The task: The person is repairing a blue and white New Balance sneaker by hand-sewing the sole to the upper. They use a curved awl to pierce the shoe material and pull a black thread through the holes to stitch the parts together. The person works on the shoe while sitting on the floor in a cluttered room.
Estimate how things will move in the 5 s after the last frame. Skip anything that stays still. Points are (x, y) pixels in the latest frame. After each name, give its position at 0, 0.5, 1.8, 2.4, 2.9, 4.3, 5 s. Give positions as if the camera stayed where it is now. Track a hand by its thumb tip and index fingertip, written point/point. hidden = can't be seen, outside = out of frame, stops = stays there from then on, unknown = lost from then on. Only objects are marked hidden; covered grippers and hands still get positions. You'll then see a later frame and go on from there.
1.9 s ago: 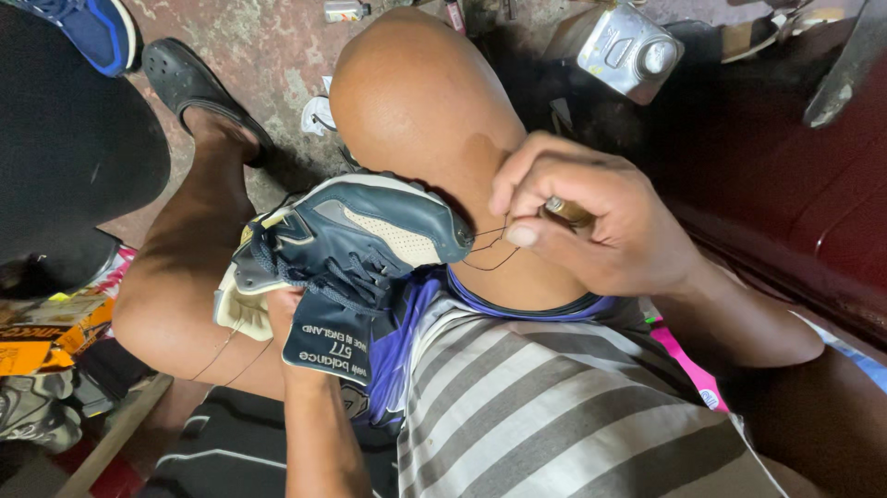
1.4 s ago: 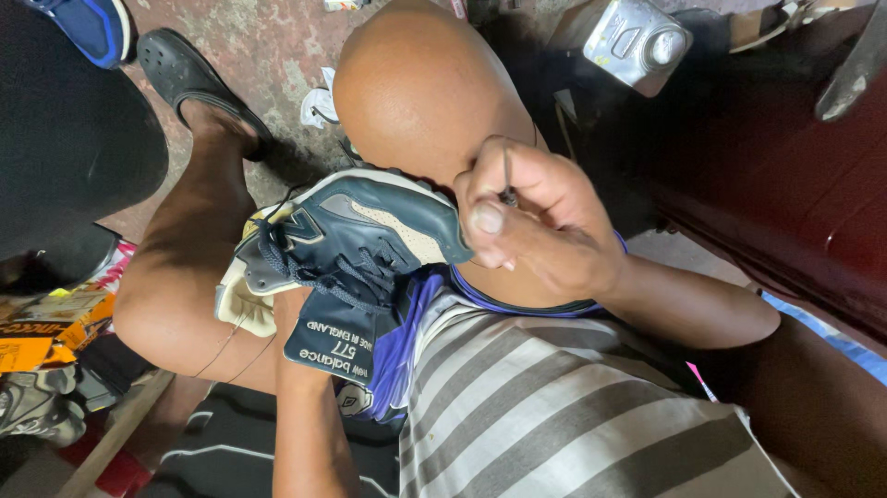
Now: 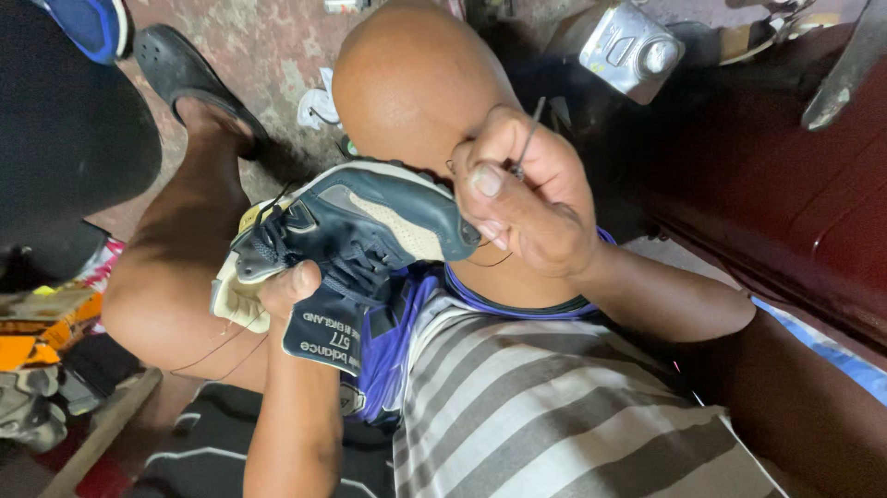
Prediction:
blue and white New Balance sneaker: (349, 243) (350, 247) (336, 270) (353, 259) (366, 260) (364, 259) (370, 248)
sewing awl: (518, 163) (510, 157) (437, 274) (440, 277) (444, 293) (478, 263) (509, 259)
black thread: (489, 261) (489, 254) (506, 183) (506, 183) (506, 183) (507, 181) (474, 217)
left hand: (325, 216)/(328, 192) (325, 208)/(332, 186) (302, 215)/(321, 191) (308, 228)/(335, 202) (313, 235)/(366, 202) (317, 235)/(381, 201) (335, 235)/(377, 196)
right hand: (485, 174)/(498, 197) (484, 167)/(491, 190) (458, 278)/(416, 259) (453, 278)/(410, 263) (452, 298)/(418, 288) (469, 282)/(464, 282) (464, 270)/(455, 244)

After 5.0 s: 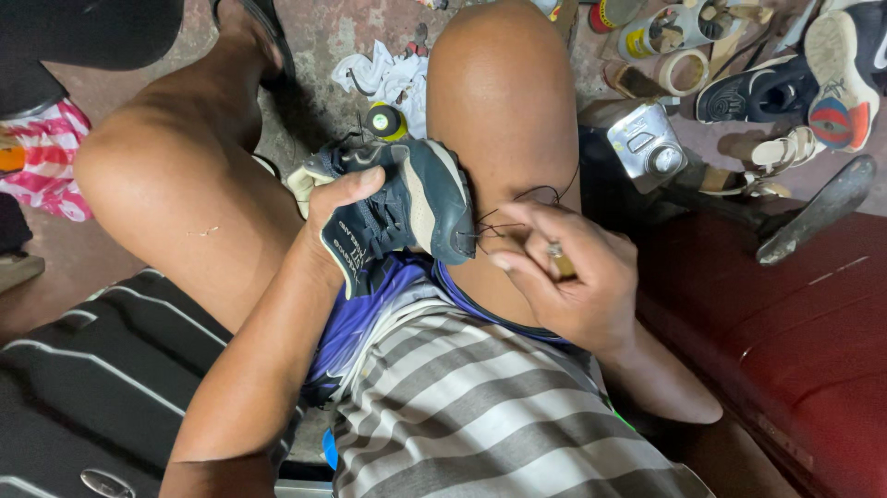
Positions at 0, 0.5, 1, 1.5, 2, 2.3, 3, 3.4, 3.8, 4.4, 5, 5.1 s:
blue and white New Balance sneaker: (391, 202) (395, 201) (400, 197) (395, 200) (395, 200) (397, 199) (396, 202) (396, 200) (398, 197) (399, 197) (384, 182) (382, 184)
sewing awl: (553, 252) (557, 249) (574, 297) (514, 260) (521, 240) (517, 251) (548, 278) (573, 226) (559, 196) (548, 198) (535, 199) (540, 197)
black thread: (520, 210) (528, 206) (527, 227) (529, 218) (508, 221) (505, 226) (509, 247) (522, 238) (525, 233) (532, 203) (487, 208) (489, 208)
left hand: (371, 171)/(417, 160) (379, 178)/(431, 165) (381, 161)/(428, 159) (372, 162)/(424, 160) (371, 166)/(419, 162) (374, 166)/(421, 159) (374, 170)/(421, 158) (371, 167)/(421, 159) (372, 165)/(422, 156) (376, 170)/(427, 156) (355, 155)/(403, 137) (351, 151)/(399, 132)
right hand: (503, 247)/(512, 219) (547, 249)/(538, 262) (552, 295)/(554, 306) (519, 258)/(508, 242) (529, 240)/(522, 220) (530, 253)/(514, 232) (545, 284)/(524, 268) (583, 236)/(565, 211) (575, 216)/(580, 178) (665, 169)/(668, 140) (517, 219)/(522, 214) (532, 216)/(533, 209)

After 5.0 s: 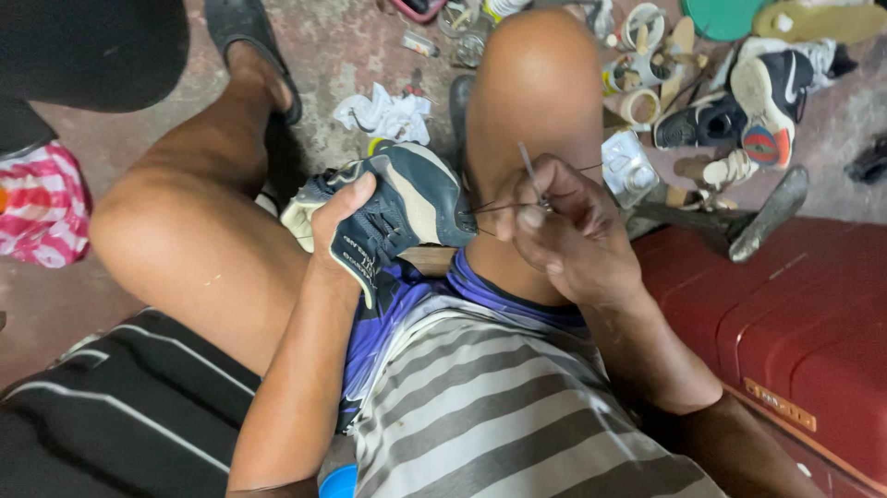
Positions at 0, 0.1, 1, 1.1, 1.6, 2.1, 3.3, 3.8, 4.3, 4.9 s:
blue and white New Balance sneaker: (388, 203) (386, 206) (346, 205) (342, 207) (379, 218) (449, 217) (434, 209) (420, 205) (421, 207) (406, 200)
sewing awl: (542, 198) (546, 195) outside outside (560, 228) (653, 222) (631, 199) (601, 253) (613, 209) (615, 170)
black thread: (502, 208) (503, 208) (557, 115) (561, 108) (631, 123) (631, 123) (565, 111) (573, 170) (568, 162) (546, 172)
left hand: (362, 179)/(403, 162) (358, 176)/(399, 158) (283, 178)/(327, 160) (281, 180)/(325, 162) (329, 187)/(378, 163) (436, 177)/(477, 172) (473, 246)/(467, 208) (459, 222)/(453, 187) (447, 210)/(447, 183) (430, 199)/(435, 181)

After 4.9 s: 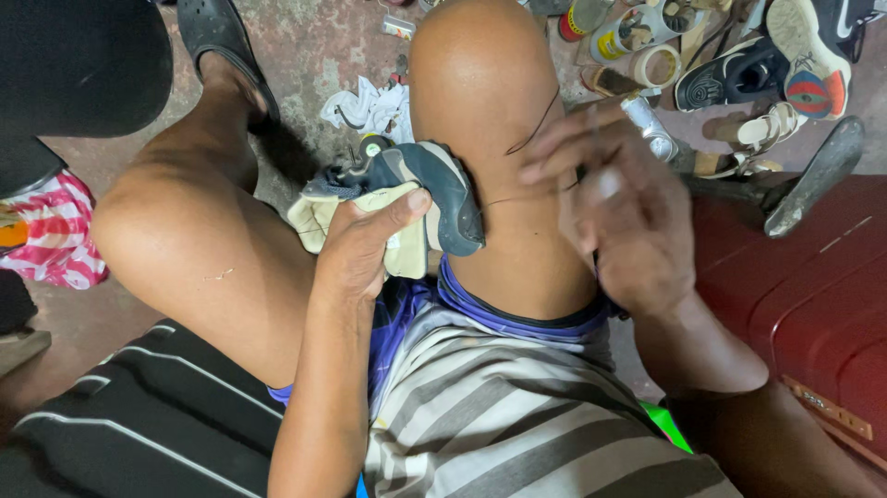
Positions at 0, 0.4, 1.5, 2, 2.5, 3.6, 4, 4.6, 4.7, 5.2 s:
blue and white New Balance sneaker: (395, 206) (393, 212) (394, 213) (391, 212) (391, 211) (388, 213) (386, 212) (374, 186) (370, 185) (355, 185)
sewing awl: (599, 163) (524, 237) (517, 264) (507, 242) (509, 231) (481, 250) (577, 289) hidden hidden hidden
black thread: (520, 173) (520, 176) (520, 176) (520, 176) (520, 176) (473, 248) (507, 279) (531, 186) (538, 188) (510, 188)
left hand: (419, 203)/(424, 184) (412, 206)/(419, 187) (415, 213)/(414, 187) (415, 216)/(416, 188) (414, 216)/(414, 187) (413, 216)/(413, 188) (415, 216)/(412, 184) (397, 179)/(401, 166) (394, 181)/(397, 163) (397, 187)/(385, 151)
right hand: (594, 172)/(556, 172) (524, 236)/(516, 220) (534, 258)/(508, 250) (516, 246)/(500, 235) (519, 231)/(506, 223) (494, 256)/(486, 240) (570, 269)/(553, 273) (768, 230)/(763, 161) (770, 233)/(771, 152) (686, 153)/(700, 73)

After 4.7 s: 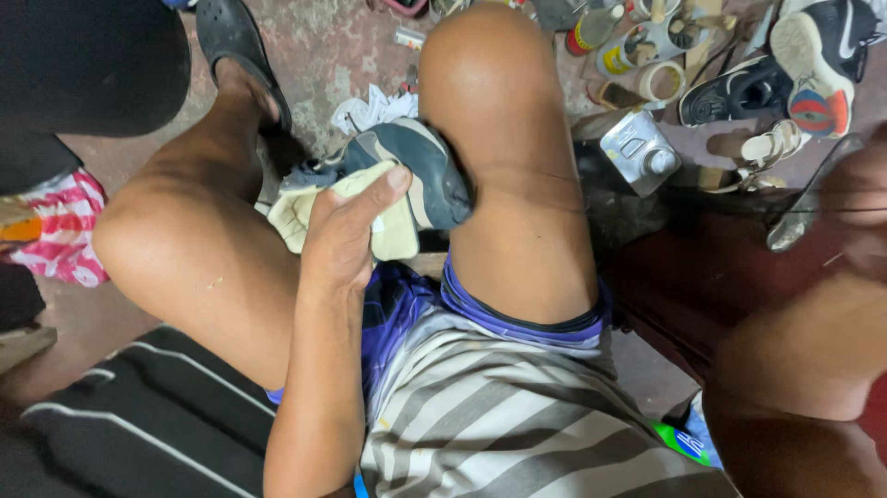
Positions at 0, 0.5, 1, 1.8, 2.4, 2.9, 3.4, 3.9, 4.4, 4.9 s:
blue and white New Balance sneaker: (374, 185) (355, 182) (361, 165) (363, 167) (357, 166) (351, 168) (349, 167) (380, 166) (421, 169) (464, 167)
sewing awl: hidden hidden hidden (636, 113) (849, 182) (720, 186) (570, 190) (534, 194) (585, 178) (626, 170)
black thread: (534, 187) (512, 193) (516, 190) (540, 161) (577, 211) (540, 169) (508, 201) (575, 154) (297, 214) (390, 204)
left hand: (397, 181)/(401, 165) (398, 185)/(388, 151) (406, 171)/(396, 136) (412, 179)/(401, 142) (415, 175)/(407, 148) (407, 168)/(397, 137) (397, 178)/(386, 146) (284, 206)/(273, 230) (210, 272)/(212, 261) (319, 238)/(313, 249)
right hand: (762, 231)/(761, 151) (686, 159)/(698, 81) (627, 193)/(629, 135) (580, 104)/(593, 110) (751, 113)/(765, 112) (795, 76)/(833, 69) (525, 200)/(529, 198) (461, 231)/(492, 124) (517, 197)/(550, 108) (561, 177)/(600, 97)

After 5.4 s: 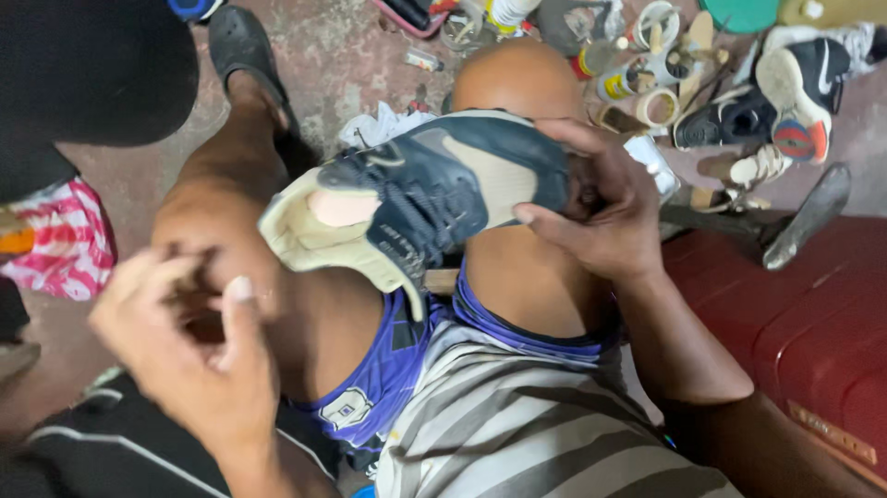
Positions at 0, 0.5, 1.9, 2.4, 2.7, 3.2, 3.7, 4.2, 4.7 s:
blue and white New Balance sneaker: (419, 198) (425, 177) (456, 216) (456, 216) (456, 216) (456, 216) (479, 187) (491, 193) (430, 226)
sewing awl: (588, 196) (690, 191) (630, 151) (487, 217) (530, 197) (651, 112) (698, 108) (552, 228) (530, 232)
black thread: (326, 246) (569, 202) (184, 240) (186, 244) (298, 220) (586, 158) (527, 166) (594, 169) (594, 169)
left hand: (252, 285)/(224, 289) (567, 214)/(570, 171) outside outside unknown
right hand: (519, 212)/(547, 129) (648, 204)/(650, 199) (589, 160)/(581, 131) (486, 225)/(481, 204) (514, 211)/(521, 196) (667, 105)/(642, 103) (740, 77)/(691, 99) (498, 278)/(494, 178) (506, 262)/(489, 201)

